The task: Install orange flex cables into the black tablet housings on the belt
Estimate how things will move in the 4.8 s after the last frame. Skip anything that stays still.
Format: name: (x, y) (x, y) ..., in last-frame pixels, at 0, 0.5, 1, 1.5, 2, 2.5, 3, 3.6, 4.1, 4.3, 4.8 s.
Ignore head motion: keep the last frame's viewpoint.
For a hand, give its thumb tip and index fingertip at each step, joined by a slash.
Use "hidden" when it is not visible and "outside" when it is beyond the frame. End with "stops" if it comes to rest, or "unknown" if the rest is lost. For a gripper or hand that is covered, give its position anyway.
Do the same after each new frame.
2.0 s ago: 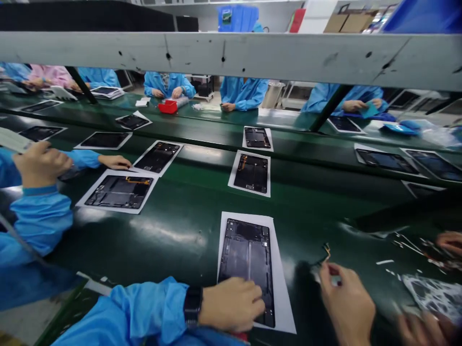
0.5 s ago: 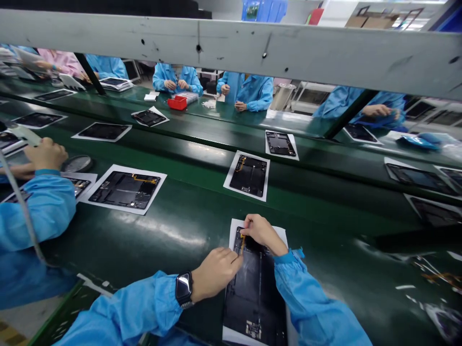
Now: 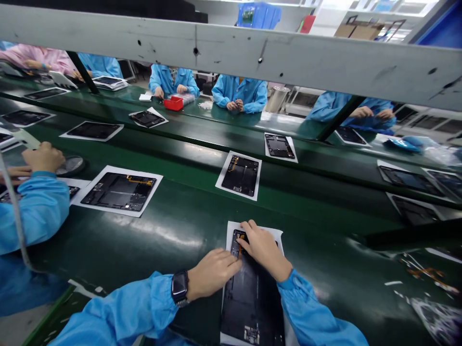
left hand: (236, 266)/(240, 264) (235, 267)/(241, 264) (235, 269)/(241, 266) (236, 271)/(242, 267) (238, 272)/(242, 268) (241, 277)/(242, 267) (234, 276)/(241, 265) (235, 282)/(241, 267) (232, 278)/(241, 254) (231, 280)/(240, 253) (231, 281)/(240, 250)
right hand: (242, 238)/(242, 229) (241, 234)/(243, 228) (241, 236)/(244, 227) (241, 236)/(245, 226) (241, 236)/(245, 226) (241, 235)/(245, 226) (257, 241)/(249, 244) (258, 277)/(252, 269) (240, 273)/(237, 275) (239, 273)/(234, 272) (240, 277)/(234, 273)

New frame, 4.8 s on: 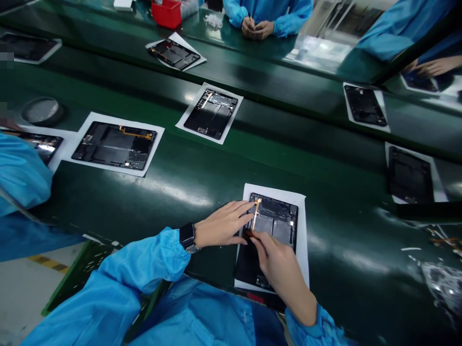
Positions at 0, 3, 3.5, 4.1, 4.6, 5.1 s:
black tablet housing on white sheet: (267, 243) (261, 153) (274, 122) (267, 114) stops
orange flex cable: (256, 215) (256, 135) (270, 105) (251, 95) stops
orange flex cable: hidden hidden hidden hidden (378, 254) (396, 257)
left hand: (245, 242)/(258, 215) (270, 117)/(264, 116) (283, 118)/(282, 115) (259, 195)/(262, 197) (261, 193)/(260, 195) (304, 196)/(305, 195)

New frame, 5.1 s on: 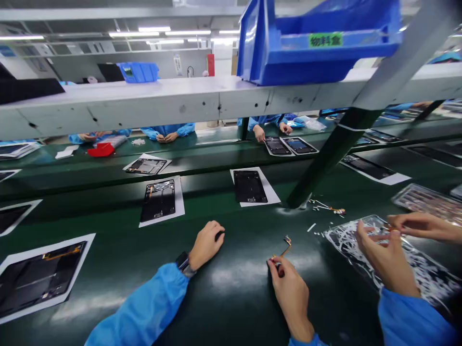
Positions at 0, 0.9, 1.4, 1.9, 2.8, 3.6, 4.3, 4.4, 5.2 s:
black tablet housing on white sheet: (250, 186) (245, 188) (212, 291) (212, 290) (220, 287) (220, 286) stops
orange flex cable: (286, 249) (283, 245) (276, 247) (272, 251) (267, 266) (194, 258) (199, 258) (196, 256) (196, 255)
left hand: (222, 234)/(224, 232) (241, 206)/(243, 204) outside (212, 236)/(210, 237) (208, 253)/(206, 240) (215, 269)/(208, 253) (193, 279)/(201, 271) (193, 278)/(201, 272) (197, 270)/(203, 265)
right hand: (272, 261)/(274, 261) (273, 261)/(269, 258) (267, 263)/(270, 263) (266, 265)/(272, 262) (277, 266)/(278, 260) (204, 247)/(210, 247) (207, 242)/(209, 246) (204, 243)/(203, 247) (203, 245)/(204, 235)

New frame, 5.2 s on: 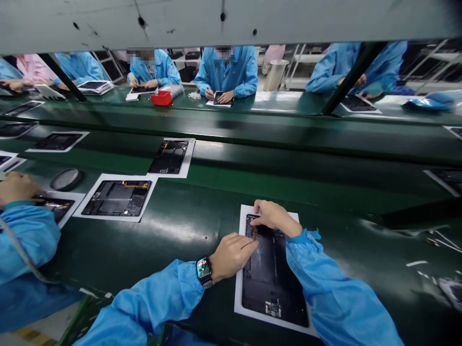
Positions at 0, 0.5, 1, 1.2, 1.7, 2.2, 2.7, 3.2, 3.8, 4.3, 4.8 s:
left hand: (253, 248)/(258, 245) (252, 248)/(258, 246) (255, 254)/(258, 251) (255, 255)/(258, 251) (255, 255)/(257, 251) (255, 255)/(258, 251) (253, 251)/(260, 243) (251, 262)/(258, 249) (248, 270)/(257, 256) (246, 265)/(255, 247) (246, 265)/(251, 242)
right hand: (253, 222)/(257, 213) (254, 219)/(257, 213) (254, 220)/(258, 213) (254, 219)/(259, 213) (254, 219)/(259, 213) (255, 219)/(259, 213) (254, 219)/(259, 213) (256, 219)/(259, 214) (272, 250)/(274, 252) (260, 258)/(256, 257) (254, 256)/(250, 254)

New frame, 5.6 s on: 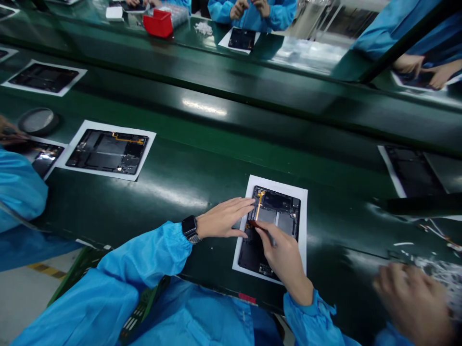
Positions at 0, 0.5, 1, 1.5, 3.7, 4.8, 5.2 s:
black tablet housing on white sheet: (270, 234) (270, 234) (270, 234) (267, 235) (209, 118) stops
orange flex cable: (258, 206) (258, 204) (258, 204) (252, 205) (196, 106) stops
black tablet housing on white sheet: (414, 174) (414, 174) (414, 174) (414, 174) (408, 156) (279, 265) (269, 249)
orange flex cable: hidden (352, 253) (352, 253) (352, 253) (390, 251) (357, 299) (280, 237)
left hand: (249, 238)/(258, 209) (249, 238)/(258, 209) (249, 239)/(260, 210) (264, 198)/(267, 188) (390, 187)/(390, 179) (294, 312)/(297, 248) (258, 244)/(266, 241)
right hand: (261, 230)/(254, 224) (261, 227)/(252, 227) (257, 226)/(250, 227) (310, 228)/(301, 233) (362, 250)/(345, 246) (396, 307)/(382, 279) (292, 225)/(288, 224)

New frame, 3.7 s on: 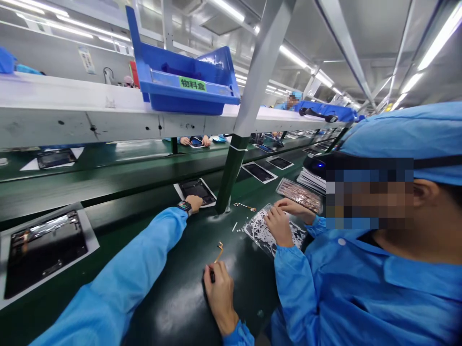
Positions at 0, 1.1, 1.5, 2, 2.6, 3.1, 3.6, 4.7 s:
black tablet housing on white sheet: (196, 192) outside outside stops
orange flex cable: (219, 252) outside outside (121, 321) (121, 326) (122, 325) (121, 325) (123, 321)
left hand: (205, 210)/(204, 205) outside outside outside outside outside outside outside
right hand: (210, 267)/(206, 271) outside/(142, 333) (112, 334)/(124, 325) (122, 305)/(127, 298) (130, 305)/(135, 290) (128, 304)/(130, 292) stops

